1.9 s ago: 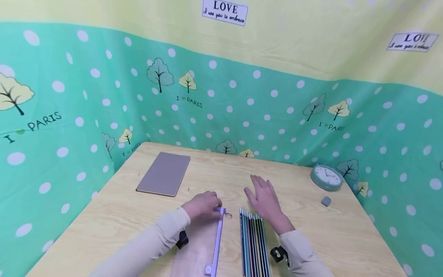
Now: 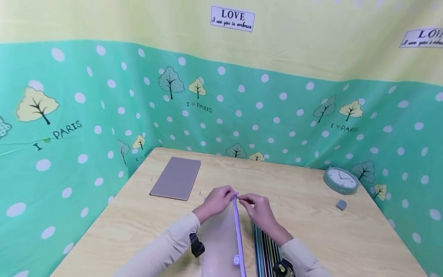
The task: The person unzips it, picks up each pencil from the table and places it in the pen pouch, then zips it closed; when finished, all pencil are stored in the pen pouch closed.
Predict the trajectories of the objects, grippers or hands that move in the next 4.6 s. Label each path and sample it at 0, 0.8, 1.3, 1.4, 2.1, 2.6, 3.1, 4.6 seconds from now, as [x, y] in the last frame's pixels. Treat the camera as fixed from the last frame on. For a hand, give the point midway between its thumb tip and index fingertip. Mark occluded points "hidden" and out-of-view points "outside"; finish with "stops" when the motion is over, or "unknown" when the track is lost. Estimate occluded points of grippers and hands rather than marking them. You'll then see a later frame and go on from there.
translucent pen pouch with purple zipper: [222, 240] [219, 226] [231, 214] [230, 215] [226, 203] [222, 205] [218, 204] [221, 201]
teal pencil: [279, 251] [279, 251] [279, 251] [279, 251] [279, 251] [279, 251] [281, 251] [233, 184]
right hand: [237, 202] [248, 242] [249, 232] [247, 232] [226, 233] [272, 225] [272, 229] [249, 166]

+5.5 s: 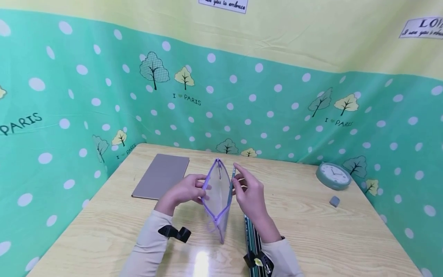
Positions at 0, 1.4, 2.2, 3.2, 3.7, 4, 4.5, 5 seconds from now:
teal pencil: [231, 189] [216, 188] [216, 190] stops
dark blue striped pencil: [272, 254] [272, 254] [273, 254] [275, 188] [266, 178] [273, 173] [237, 182] [231, 189]
right hand: [230, 173] [253, 193] [263, 224] [290, 163] [290, 159] [299, 159] [260, 166] [247, 169]

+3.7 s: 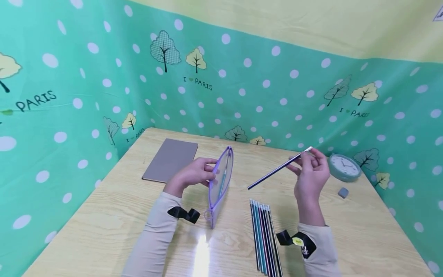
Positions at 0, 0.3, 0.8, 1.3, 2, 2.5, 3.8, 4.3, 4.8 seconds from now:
dark blue striped pencil: [280, 168] [288, 163] [251, 171] [245, 178] [248, 178] [245, 179] [230, 183] stops
right hand: [306, 150] [316, 150] [274, 156] [261, 158] [255, 160] [247, 164] [247, 167] [268, 201] [270, 211]

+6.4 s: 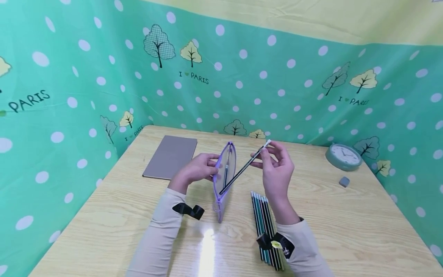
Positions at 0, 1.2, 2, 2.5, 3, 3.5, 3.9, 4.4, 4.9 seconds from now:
black and yellow striped pencil: [244, 168] [237, 171] [231, 174] hidden hidden hidden hidden hidden hidden
natural wood pencil: [276, 233] [276, 233] [276, 233] [278, 232] [286, 220] [279, 162] [272, 155] [247, 165] [241, 164]
right hand: [261, 145] [240, 157] [255, 181] [270, 205] [274, 190] [297, 140] [294, 137] [260, 147] [244, 154]

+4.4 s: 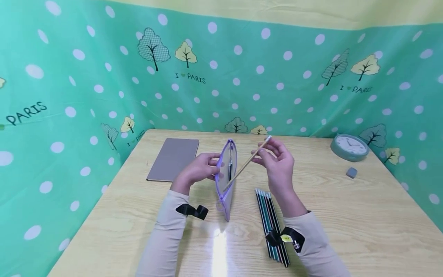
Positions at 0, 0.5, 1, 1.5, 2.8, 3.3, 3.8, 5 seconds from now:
natural wood pencil: [247, 164] [242, 163] [238, 168] [232, 170] hidden hidden hidden hidden
navy striped pencil: hidden hidden hidden hidden [278, 227] [288, 222] [280, 172] [241, 166]
right hand: [259, 145] [244, 153] [237, 159] [237, 159] [269, 202] [270, 196] [283, 149] [250, 150]

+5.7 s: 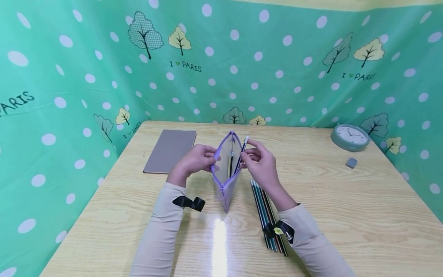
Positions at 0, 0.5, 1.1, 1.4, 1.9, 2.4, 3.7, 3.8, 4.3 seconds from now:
navy striped pencil: [241, 156] [231, 164] hidden hidden hidden hidden hidden hidden hidden
black striped pencil: [273, 220] [273, 220] [273, 220] [273, 219] [280, 220] [278, 156] [244, 157] [244, 157] [236, 161]
right hand: [241, 148] [240, 148] [256, 178] [263, 194] [263, 193] [288, 134] [244, 147] [244, 148] [241, 149]

